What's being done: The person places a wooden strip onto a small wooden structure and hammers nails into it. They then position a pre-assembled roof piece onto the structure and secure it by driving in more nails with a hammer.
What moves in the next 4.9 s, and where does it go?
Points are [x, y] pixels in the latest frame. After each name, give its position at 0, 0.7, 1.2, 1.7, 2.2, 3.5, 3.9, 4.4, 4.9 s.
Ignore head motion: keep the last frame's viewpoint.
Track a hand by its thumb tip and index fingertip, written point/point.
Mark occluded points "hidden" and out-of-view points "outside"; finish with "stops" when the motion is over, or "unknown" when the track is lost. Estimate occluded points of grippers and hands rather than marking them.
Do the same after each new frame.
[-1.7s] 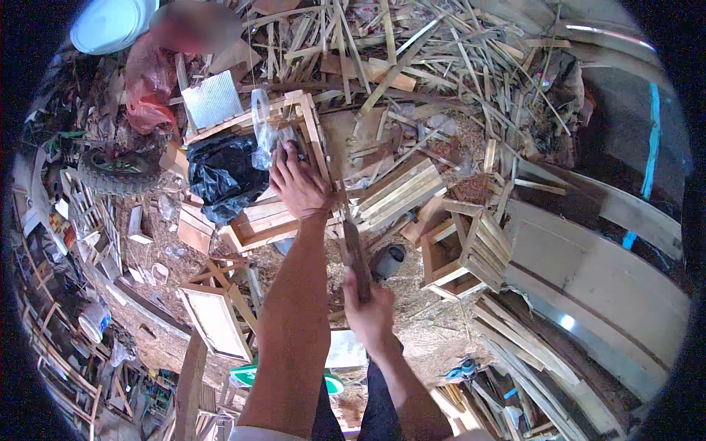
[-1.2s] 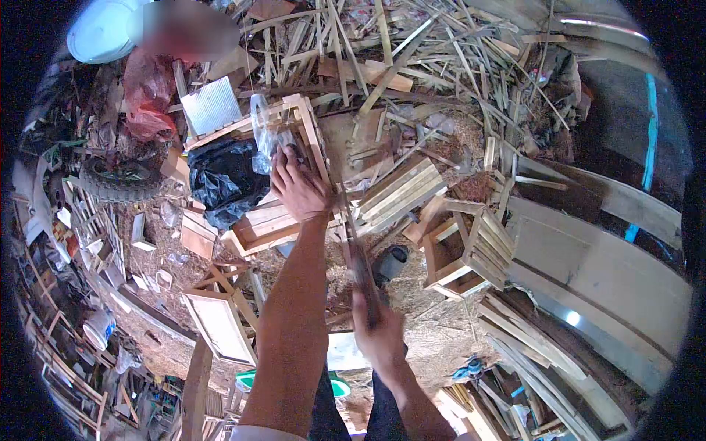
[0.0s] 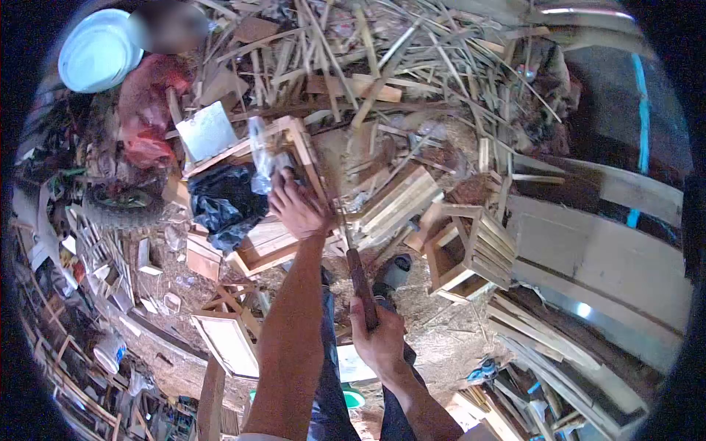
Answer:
hand saw with wooden handle: [349, 243] [336, 207] [350, 239] [363, 235] [370, 280] [344, 224] [356, 250] [356, 239] [325, 188]
right hand: [350, 301]/[356, 313] [344, 260]/[347, 258] [357, 293]/[360, 306] [368, 293]/[368, 298] [389, 338]/[398, 356] [363, 284]/[367, 276] [369, 311]/[373, 304] [374, 287]/[377, 297] [332, 216]/[344, 233]

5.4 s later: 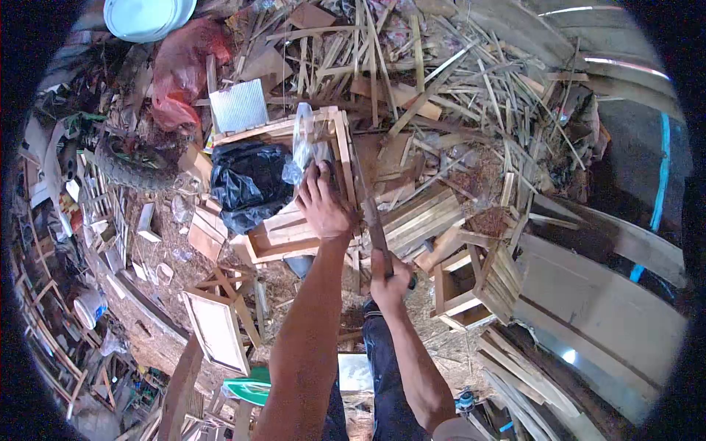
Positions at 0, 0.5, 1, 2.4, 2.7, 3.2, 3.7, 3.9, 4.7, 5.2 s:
hand saw with wooden handle: [368, 204] [394, 281] [365, 198] [366, 238] [385, 225] [389, 290] [399, 238] [412, 235] [402, 181] [399, 178]
short wooden strip: hidden hidden hidden [359, 217] [360, 217] [360, 216] [360, 214] [359, 213] [350, 220] [374, 260]
left hand: [340, 184]/[322, 158] [339, 188]/[320, 159] [343, 184]/[321, 158] [341, 185]/[321, 159] [339, 188]/[321, 161] [341, 186]/[322, 161] [339, 187]/[322, 160] [337, 187]/[322, 161] [340, 226]/[335, 210] [362, 263]/[360, 255]
right hand: [381, 250]/[377, 261] [406, 336]/[405, 354] [369, 229]/[368, 249] [355, 292]/[357, 291] [413, 281]/[399, 296] [388, 331]/[387, 341] [410, 288]/[405, 308] [420, 282]/[410, 298] [396, 230]/[404, 220] [390, 270]/[393, 261]

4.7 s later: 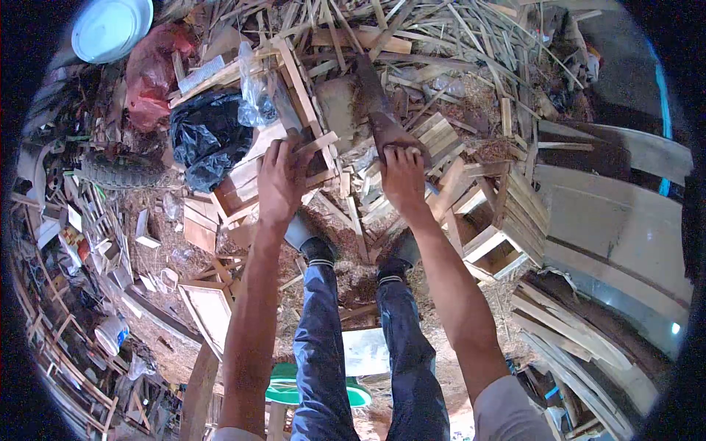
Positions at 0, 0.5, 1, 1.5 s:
short wooden strip: [316, 146] [347, 178] [269, 189] [235, 112]
left hand: [305, 155]/[295, 137] [330, 184]/[327, 176] [275, 189]/[280, 189] [240, 123]/[238, 123]
right hand: [382, 160]/[389, 148] [370, 189]/[373, 178] [351, 251]/[350, 248] [299, 143]/[299, 134]

